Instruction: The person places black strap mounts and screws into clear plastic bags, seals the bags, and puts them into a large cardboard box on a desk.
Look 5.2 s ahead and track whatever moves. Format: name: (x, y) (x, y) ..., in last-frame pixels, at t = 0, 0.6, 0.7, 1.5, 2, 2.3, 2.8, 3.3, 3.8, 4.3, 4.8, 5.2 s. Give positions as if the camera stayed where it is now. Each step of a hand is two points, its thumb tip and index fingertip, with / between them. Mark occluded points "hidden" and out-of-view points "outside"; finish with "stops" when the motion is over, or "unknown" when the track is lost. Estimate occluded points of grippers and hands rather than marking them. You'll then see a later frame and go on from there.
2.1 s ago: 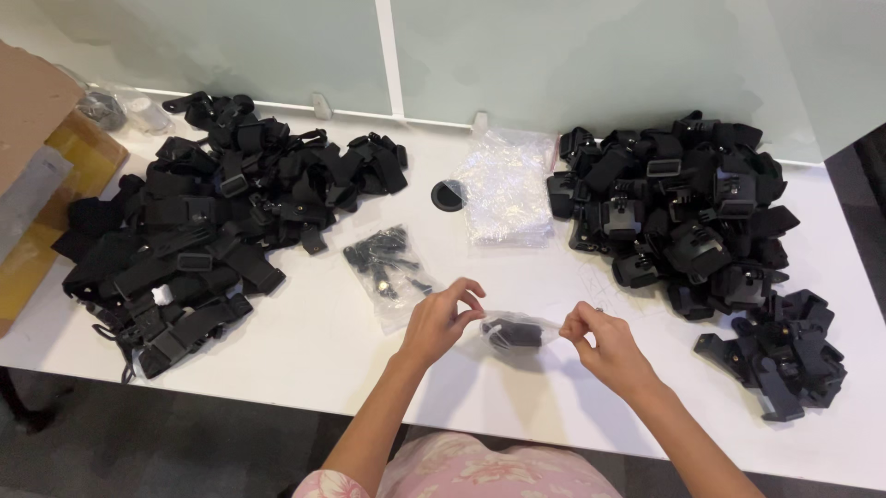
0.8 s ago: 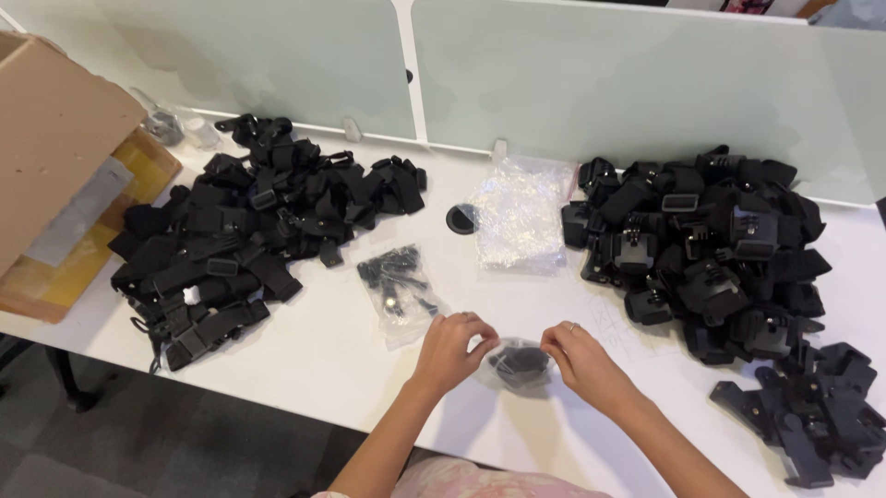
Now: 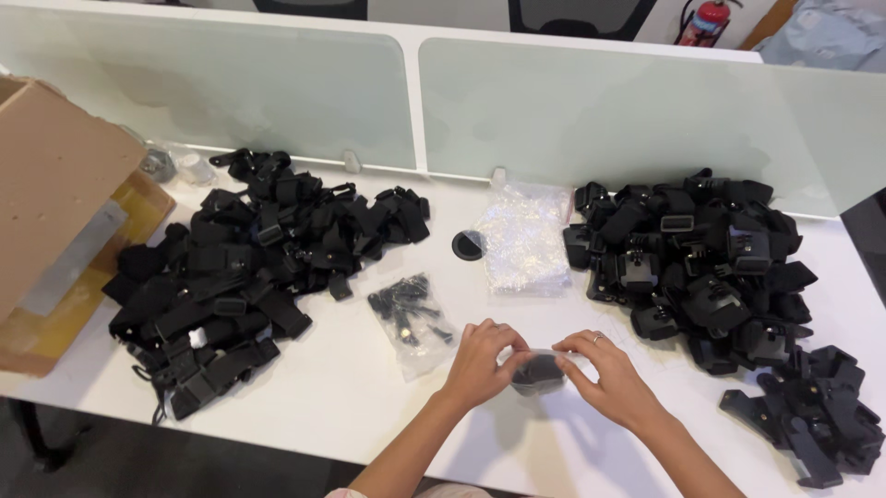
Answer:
clear zip bag with black strap mount: (537, 371) (500, 333) (495, 327) (418, 297) (208, 230) outside outside outside outside outside hidden hidden
left hand: (530, 357)/(522, 356) (496, 319)/(494, 315) (493, 312)/(491, 307) (414, 271)/(390, 273) (200, 222)/(166, 195) (65, 187)/outside outside outside outside outside outside outside
right hand: (560, 362)/(562, 354) (517, 326)/(522, 320) (501, 321)/(508, 311) (443, 275)/(482, 265) (280, 204)/(288, 208) (83, 91)/(103, 105) outside outside outside outside (26, 137)/(26, 107) (349, 210)/(359, 182)

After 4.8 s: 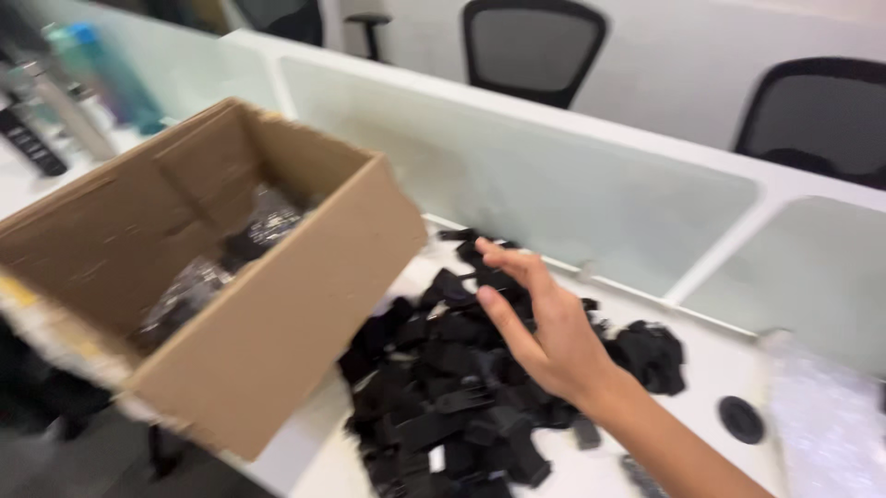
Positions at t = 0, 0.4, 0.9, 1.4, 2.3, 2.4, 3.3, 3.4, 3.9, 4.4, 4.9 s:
left hand: (243, 180)/(169, 109) (577, 307)/(476, 216) (856, 493)/(757, 399) outside outside outside outside outside outside outside outside
right hand: (488, 294)/(492, 258) (810, 466)/(804, 419) outside outside outside outside outside outside outside outside outside

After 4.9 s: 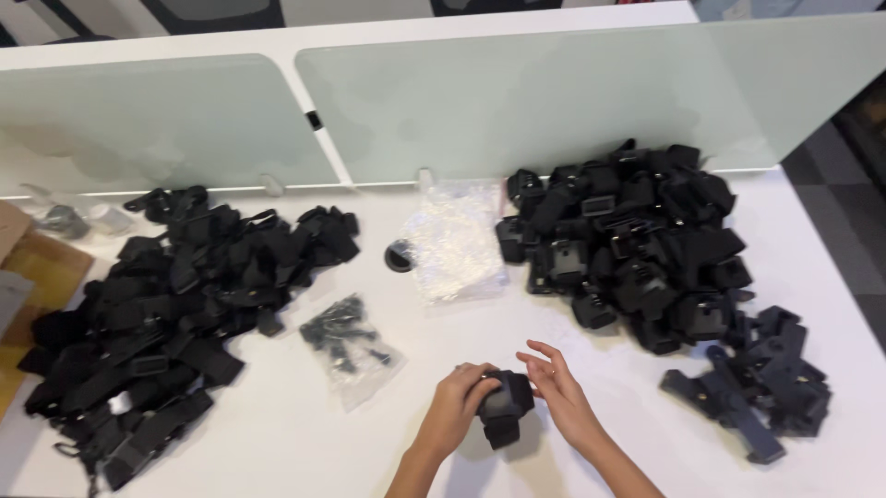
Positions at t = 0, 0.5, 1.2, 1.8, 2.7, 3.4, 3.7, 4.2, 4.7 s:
black head strap mount: (504, 404) (429, 420) (422, 395) stops
clear plastic screw bag: (349, 349) (349, 349) (353, 347) (361, 356) (359, 356) (317, 339) (310, 331) (290, 329) (282, 319)
bunch of black thumb screws: (342, 335) (342, 335) (346, 336) (354, 339) (359, 360) (357, 365) (367, 358) stops
left hand: (492, 383)/(493, 372) (430, 397)/(426, 382) (346, 379)/(323, 347) (310, 311)/(314, 314) (303, 315)/(299, 311) (276, 302)/(274, 297) (272, 296)/(272, 297) (223, 296)/(223, 296) (320, 374)/(308, 351)
right hand: (537, 363)/(529, 346) (461, 400)/(465, 393) (369, 397)/(366, 385) (360, 395)/(360, 373) (380, 390)/(376, 361) (357, 395)/(356, 349) (361, 399)/(357, 349) (355, 396)/(360, 327) (373, 373)/(383, 347)

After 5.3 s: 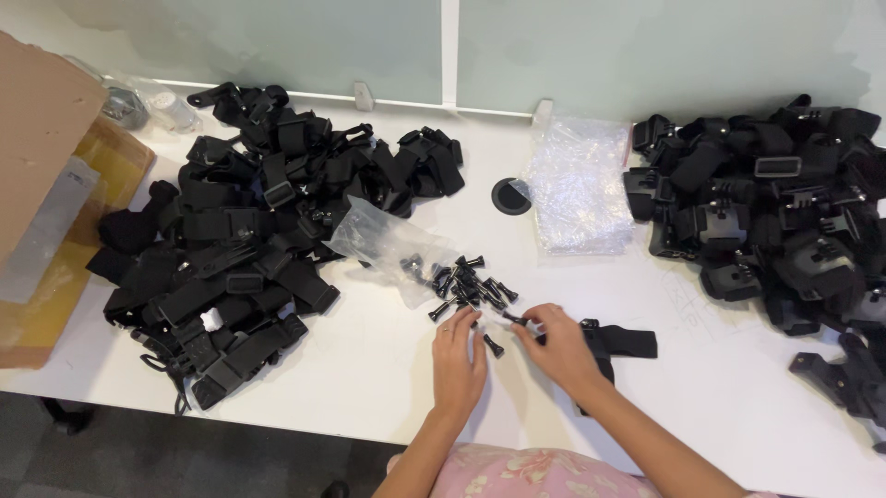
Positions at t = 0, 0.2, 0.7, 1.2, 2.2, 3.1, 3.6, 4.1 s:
black head strap mount: (601, 349) (585, 361) (636, 382) (651, 390) (641, 396) stops
black thumb screw: (516, 320) (579, 316) (642, 338) (624, 351) (605, 353) (604, 355) (607, 355) (612, 358)
left hand: (479, 334)/(478, 313) (525, 335)/(522, 314) (606, 351)/(599, 335) (607, 361)/(599, 347) stops
right hand: (517, 329)/(529, 321) (586, 327)/(595, 313) (652, 347)/(653, 335) (631, 357)/(628, 345) (621, 347)/(614, 341) (616, 339)/(614, 343) (621, 342)/(616, 348) (616, 376)/(613, 355)

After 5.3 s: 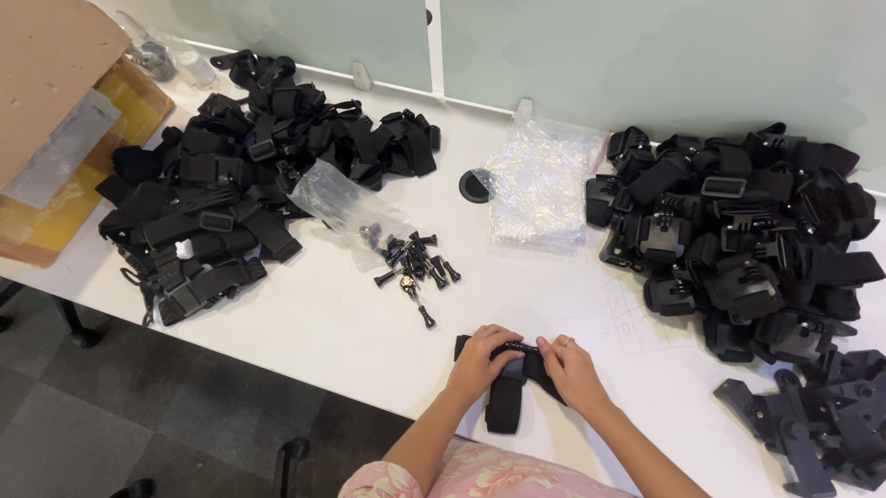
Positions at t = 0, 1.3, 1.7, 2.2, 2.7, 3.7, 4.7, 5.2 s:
right hand: (540, 341)/(552, 370) (544, 385)/(542, 333) (540, 375)/(528, 320) (535, 402)/(534, 337) (529, 376)/(529, 322) (535, 392)/(533, 336) (526, 343)/(527, 342) (525, 355)/(527, 345)

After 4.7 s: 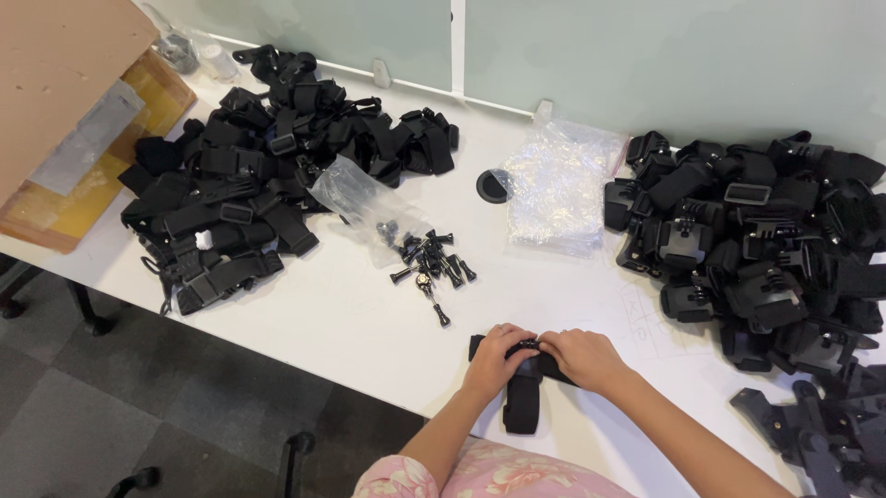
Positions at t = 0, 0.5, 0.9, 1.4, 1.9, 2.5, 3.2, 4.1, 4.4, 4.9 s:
black head strap mount: (526, 372) (525, 371) (527, 371) (526, 372) (526, 368) (522, 370) (523, 372) (568, 301) (553, 327) (560, 324)
black thumb screw: (536, 343) (535, 345) (540, 346) (543, 347) (546, 343) (538, 345) (540, 345) (578, 331) (564, 362) (572, 360)
left hand: (533, 353)/(531, 336) (534, 354)/(531, 337) (536, 354)/(533, 337) (535, 354)/(533, 337) (533, 351)/(531, 336) (532, 351)/(530, 336) (535, 352)/(534, 335) (553, 327)/(554, 316) (536, 361)/(540, 348) (526, 336)/(518, 305)
right hand: (543, 345)/(544, 345) (543, 358)/(545, 348) (555, 347)/(552, 336) (559, 352)/(555, 345) (549, 351)/(548, 341) (544, 349)/(548, 343) (549, 346)/(550, 368) (585, 343)/(582, 327) (569, 373)/(574, 358) (583, 369)/(587, 360)

